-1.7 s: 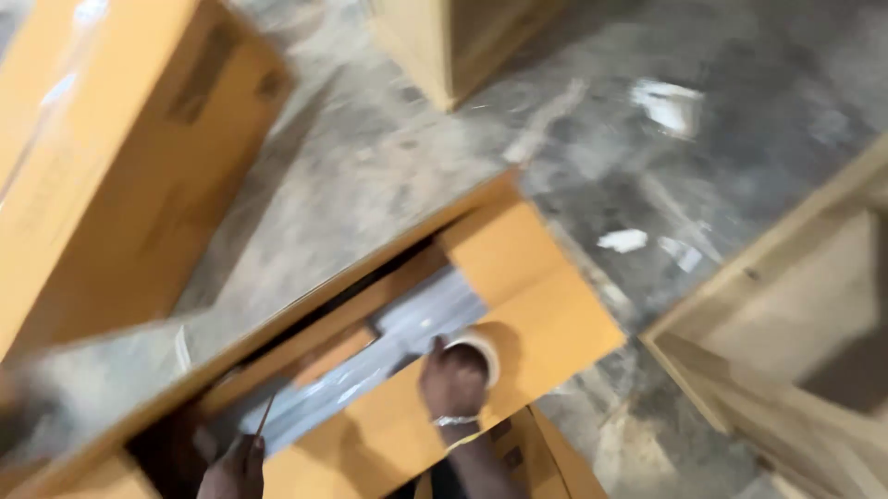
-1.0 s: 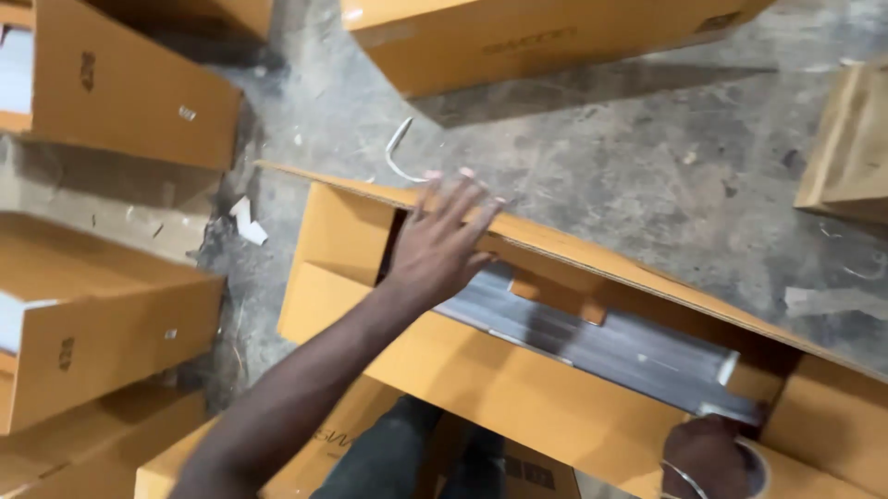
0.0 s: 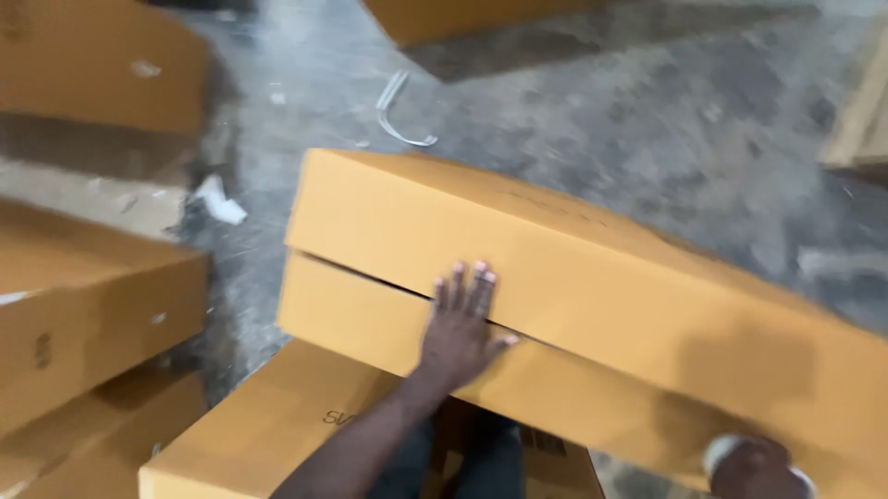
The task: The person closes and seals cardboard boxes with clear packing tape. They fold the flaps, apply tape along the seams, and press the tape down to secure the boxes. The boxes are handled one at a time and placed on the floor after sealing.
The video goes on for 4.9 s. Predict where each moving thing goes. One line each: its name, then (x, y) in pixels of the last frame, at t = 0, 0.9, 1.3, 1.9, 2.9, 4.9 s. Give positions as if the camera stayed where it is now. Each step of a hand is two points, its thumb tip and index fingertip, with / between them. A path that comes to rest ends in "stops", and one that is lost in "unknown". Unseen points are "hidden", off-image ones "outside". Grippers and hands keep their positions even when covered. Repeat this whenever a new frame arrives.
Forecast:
long orange cardboard box: (569, 333) (571, 322) (604, 338) (600, 340) (603, 336) (570, 320)
roll of clear packing tape: (749, 464) (668, 479) outside outside outside hidden
left hand: (515, 338)/(487, 271) (760, 425)/(795, 350) (760, 434)/(773, 353) (728, 421)/(762, 355) (734, 424)/(771, 366) (702, 343)/(703, 336)
right hand: (720, 446)/(726, 438) (645, 456)/(661, 448) outside/(728, 498) outside outside unknown

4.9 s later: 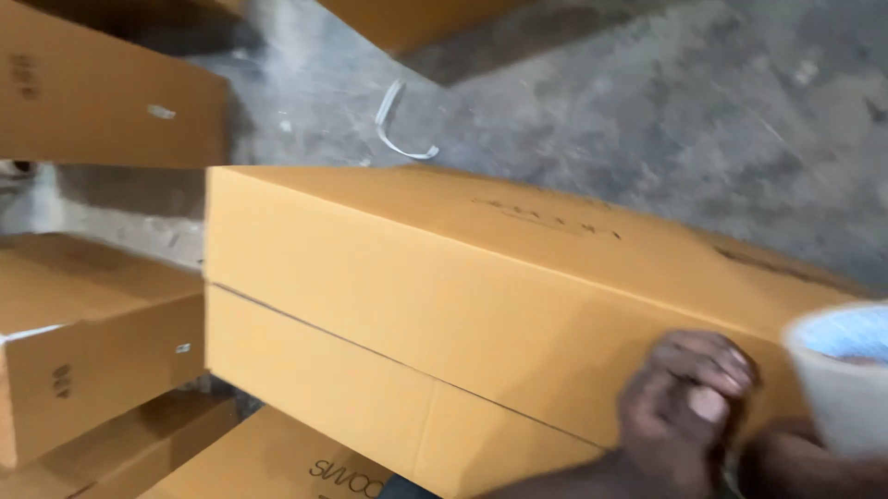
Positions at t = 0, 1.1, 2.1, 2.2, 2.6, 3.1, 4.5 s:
long orange cardboard box: (541, 340) (541, 340) (541, 340) (541, 340) (541, 340) (558, 336) (524, 354)
roll of clear packing tape: hidden (582, 409) (587, 386) (583, 386) (601, 390) (634, 380) (619, 402)
left hand: (707, 394)/(715, 381) (617, 203)/(601, 208) (647, 280)/(629, 260) (665, 300)/(637, 288) (605, 221)/(571, 211) (255, 222)/(209, 222) (218, 261)/(227, 252)

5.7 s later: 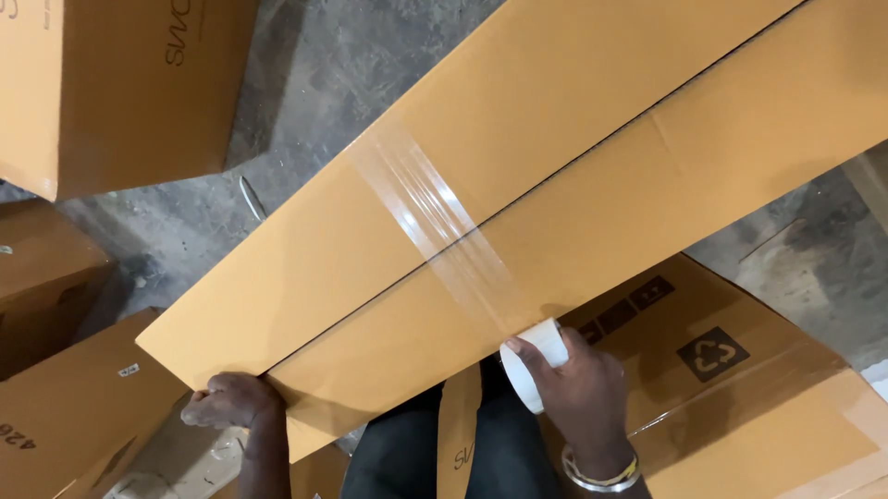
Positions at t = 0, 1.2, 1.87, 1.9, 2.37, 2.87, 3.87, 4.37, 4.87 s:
long orange cardboard box: (499, 208) (494, 182) (481, 184) stops
roll of clear packing tape: (536, 365) (540, 353) (550, 334) (554, 335) (558, 391) (558, 475) (357, 468) (158, 468) (180, 447)
left hand: (212, 386)/(207, 391) (331, 302)/(271, 283) (572, 361)/(570, 345) (569, 361)/(568, 347) (559, 350)/(552, 344) (496, 320)/(507, 309) (332, 450)/(337, 435) (193, 428)/(203, 419) (218, 386)/(235, 362)
right hand: (511, 344)/(536, 339) (528, 331)/(535, 320) (556, 351)/(547, 343) (556, 360)/(550, 342) (560, 362)/(560, 362) (552, 456)/(549, 439) (338, 449)/(333, 405) (138, 460)/(137, 438) (154, 429)/(160, 419)

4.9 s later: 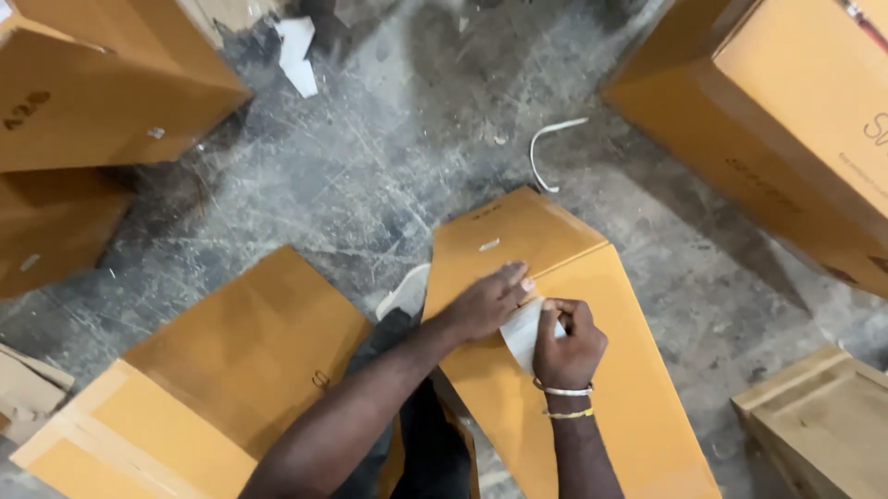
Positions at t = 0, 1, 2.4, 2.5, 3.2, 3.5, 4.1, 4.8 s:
roll of clear packing tape: (529, 335) (537, 329) (541, 316) (535, 319) outside (620, 491) outside outside
left hand: (518, 279)/(511, 257) (573, 264)/(552, 220) (507, 204)/(505, 199) (505, 225)/(499, 215) (610, 333)/(580, 293) (643, 443)/(618, 388) (624, 426)/(599, 376) outside
right hand: (545, 301)/(553, 308) (571, 307)/(569, 315) (567, 302)/(565, 312) (564, 301)/(560, 311) (625, 489)/(626, 480) (622, 478)/(627, 475) outside outside

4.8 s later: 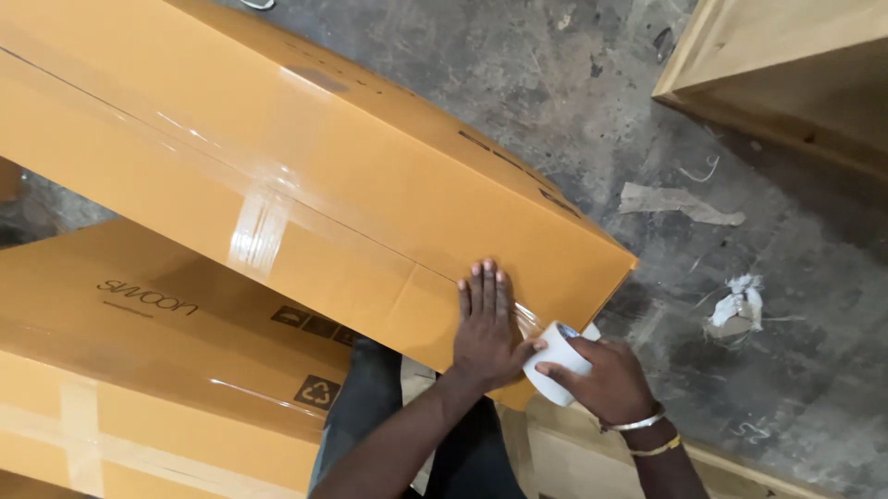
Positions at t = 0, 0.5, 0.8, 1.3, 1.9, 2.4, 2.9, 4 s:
roll of clear packing tape: (559, 363) (626, 380) (635, 369) (605, 334) (616, 374) (648, 488) (585, 454) (593, 332)
left hand: (545, 343)/(496, 276) (550, 337)/(501, 274) (554, 334)/(505, 273) (635, 416)/(604, 339) (606, 358)/(607, 342) (566, 348)/(578, 327) (545, 383)/(540, 337) (644, 227)/(626, 219)
right hand: (543, 368)/(557, 325) (605, 390)/(625, 355) (611, 379)/(629, 345) (592, 346)/(600, 324) (615, 355)/(623, 325) (644, 453)/(632, 444) (599, 436)/(586, 427) (639, 324)/(620, 315)

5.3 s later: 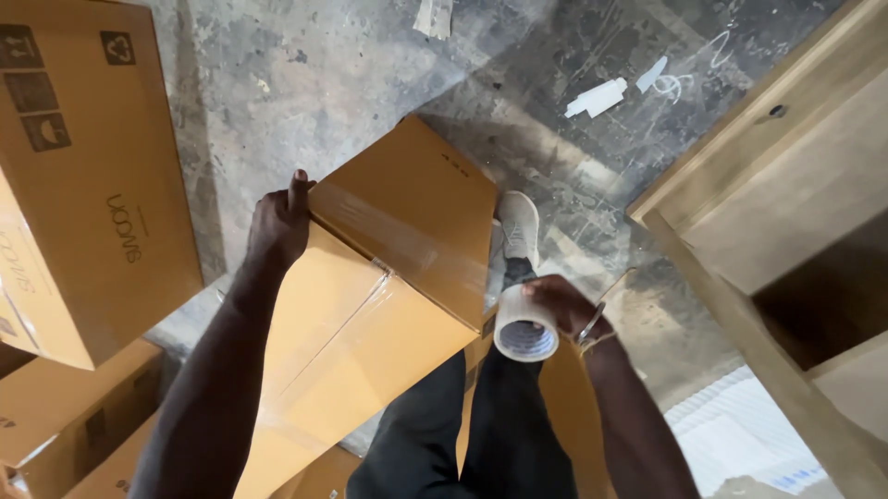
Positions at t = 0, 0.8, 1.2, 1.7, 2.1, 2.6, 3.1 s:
long orange cardboard box: (361, 298) (361, 298) (361, 298) (327, 359) (310, 351) (291, 370) (266, 447)
roll of clear packing tape: (526, 326) (480, 345) (465, 355) (489, 348) (483, 349) (456, 353) (382, 448)
left hand: (299, 171)/(316, 186) (380, 227)/(366, 211) (503, 331)/(488, 302) (298, 281)/(261, 246) (327, 390)/(298, 363) (298, 429)/(271, 402) (294, 441)/(271, 422)
right hand: (525, 288)/(513, 294) (485, 311)/(473, 317) (472, 325)/(470, 317) (502, 298)/(486, 322) (513, 306)/(499, 333) (495, 365)/(469, 360) (416, 449)/(391, 456)

